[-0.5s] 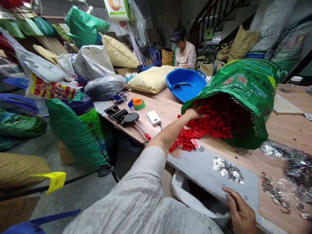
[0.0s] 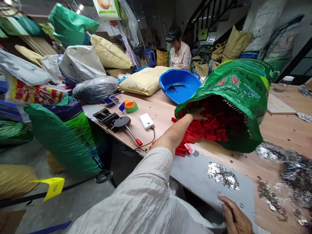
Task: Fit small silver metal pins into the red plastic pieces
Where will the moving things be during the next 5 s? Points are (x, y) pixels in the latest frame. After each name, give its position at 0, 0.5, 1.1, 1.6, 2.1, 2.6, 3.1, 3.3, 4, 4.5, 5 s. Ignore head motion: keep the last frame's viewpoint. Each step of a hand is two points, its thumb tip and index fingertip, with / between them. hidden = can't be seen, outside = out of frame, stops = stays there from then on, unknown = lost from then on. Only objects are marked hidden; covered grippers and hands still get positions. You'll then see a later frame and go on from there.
pile of red plastic pieces: (191, 134) (187, 138) (183, 141) (185, 139) (182, 143) (177, 146) stops
red plastic piece: hidden hidden hidden hidden hidden hidden hidden hidden (166, 180) (195, 216) (197, 216)
small yellow-handled screwdriver: hidden hidden hidden hidden hidden hidden hidden hidden (258, 211) outside (283, 208)
left hand: (207, 120)/(205, 109) (196, 126)/(197, 117) (187, 120)/(184, 116) (188, 124)/(187, 119) (181, 129)/(180, 123) (151, 148)/(150, 143) (158, 159)/(151, 148) (158, 160)/(151, 148) (169, 190)/(165, 173) (189, 209)/(197, 206) (191, 205)/(201, 208)
right hand: (224, 207)/(219, 199) (223, 207)/(219, 198) (224, 208)/(220, 199) (224, 208)/(220, 199) (226, 208)/(223, 199) (227, 208)/(225, 198) (228, 208)/(226, 197) (227, 208)/(225, 198) (249, 206)/(245, 199) (297, 225)/(292, 217) (276, 206)/(278, 207)

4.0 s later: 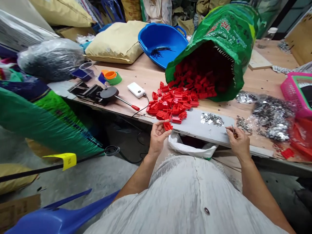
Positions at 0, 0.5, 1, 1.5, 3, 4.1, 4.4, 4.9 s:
red plastic piece: (168, 126) (193, 143) (194, 144) (196, 142) (199, 146) (201, 151) (205, 142) (203, 142)
small yellow-handled screwdriver: (233, 132) (261, 136) (248, 130) (253, 134) (212, 143) (212, 142) (218, 140) (216, 141)
left hand: (171, 131)/(165, 122) (188, 139)/(193, 138) (189, 138)/(196, 139) (192, 140)/(195, 138) (199, 136)/(204, 141) (204, 141)/(204, 144) (204, 140)/(205, 135) (203, 146)/(206, 139)
right hand: (228, 131)/(226, 129) (255, 134)/(253, 132) (244, 130)/(245, 130) (248, 134)/(247, 131) (210, 145)/(206, 144) (204, 146)/(210, 146) (208, 140)/(213, 141) (207, 142)/(208, 137)

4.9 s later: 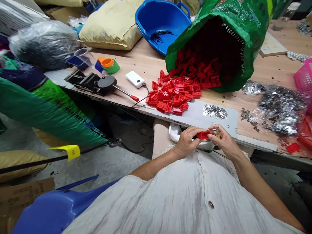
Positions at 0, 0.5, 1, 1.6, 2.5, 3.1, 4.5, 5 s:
red plastic piece: (203, 135) (204, 138) (196, 128) (193, 124) (197, 125) (194, 120) stops
small yellow-handled screwdriver: (217, 134) (217, 136) (221, 118) (218, 112) (206, 130) (209, 128) (204, 126) (204, 125)
left hand: (203, 138)/(207, 131) (206, 143)/(207, 135) (197, 132)/(196, 125) (193, 127)/(193, 117) (200, 127)/(199, 117) (199, 126)/(195, 118) (198, 125)/(200, 119) (198, 126)/(200, 118)
right hand: (208, 134)/(209, 130) (209, 140)/(210, 135) (216, 119)/(215, 116) (215, 114)/(214, 114) (204, 132)/(201, 133) (209, 128)/(204, 122) (204, 126)/(201, 126) (205, 125)/(201, 125)

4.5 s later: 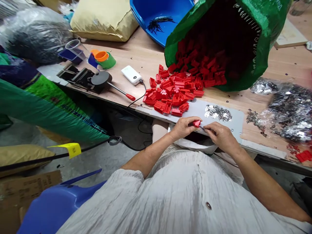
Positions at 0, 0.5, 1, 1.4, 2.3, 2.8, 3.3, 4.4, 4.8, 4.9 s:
red plastic piece: (196, 124) (196, 123) (197, 123) (195, 125) (199, 132) (194, 142) hidden hidden hidden hidden
red plastic piece: hidden hidden hidden hidden hidden hidden hidden (187, 120) (195, 130) (197, 131)
small yellow-handled screwdriver: (206, 129) (205, 129) (202, 129) (209, 128) (210, 135) (217, 127) (210, 114) (279, 135) (269, 135) (269, 134)
left hand: (199, 129)/(202, 121) (199, 129)/(202, 121) (199, 128)/(202, 121) (201, 131)/(200, 123) (197, 127)/(197, 131) (198, 138)/(194, 137) (192, 136)/(193, 131) (189, 123)/(186, 119) (197, 126)/(197, 118) (197, 127)/(199, 119)
right hand: (206, 130)/(203, 129) (207, 129)/(202, 128) (204, 129)/(201, 130) (210, 132)/(206, 129) (207, 137)/(201, 131) (212, 127)/(209, 125) (206, 115)/(208, 115) (272, 134)/(270, 132) (262, 133)/(261, 131) (258, 132)/(257, 131)

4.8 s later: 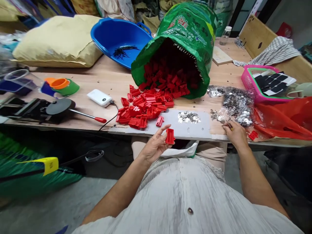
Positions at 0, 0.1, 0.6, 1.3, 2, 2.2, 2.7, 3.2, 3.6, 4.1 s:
red plastic piece: (170, 136) (171, 137) (169, 138) (174, 136) (180, 132) (181, 132) (179, 132) (178, 134) stops
small yellow-handled screwdriver: (230, 126) (229, 126) (201, 127) (198, 130) (193, 129) (192, 129) (190, 130) (191, 132) (190, 132) (196, 131)
left hand: (169, 133)/(170, 126) (169, 133)/(172, 126) (167, 135)/(170, 130) (177, 141)/(171, 133) (185, 136)/(180, 128) (185, 136)/(181, 129) (183, 136)/(177, 128) (181, 137)/(180, 129) (181, 139)/(181, 130) (181, 140)/(178, 131)
right hand: (225, 126)/(224, 125) (222, 126)/(221, 125) (200, 127)/(197, 127) (193, 131)/(192, 131) (190, 130)/(187, 129) (188, 131)/(186, 129) (186, 131)/(184, 131) (187, 132)/(186, 132) (185, 133)/(186, 135) (188, 132)/(186, 131)

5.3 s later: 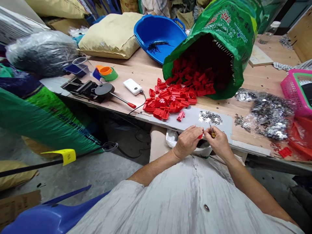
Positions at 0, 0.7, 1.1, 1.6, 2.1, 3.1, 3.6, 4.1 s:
red plastic piece: (201, 135) (200, 134) (199, 134) (200, 137) (200, 138) (186, 128) (185, 127) (190, 127)
small yellow-handled screwdriver: (213, 133) (213, 134) (215, 133) (212, 135) (212, 137) (205, 120) (204, 117) (204, 128)
left hand: (200, 138)/(205, 133) (200, 137)/(204, 131) (200, 138)/(202, 130) (202, 140)/(205, 133) (204, 144)/(201, 135) (189, 132)/(186, 125) (188, 131)/(186, 123) (192, 132)/(191, 122)
right hand: (205, 133)/(206, 136) (205, 134)/(207, 137) (206, 134)/(207, 135) (202, 136)/(208, 137) (204, 139)/(206, 137) (203, 121)/(202, 121) (201, 119)/(201, 119) (194, 130)/(197, 128)

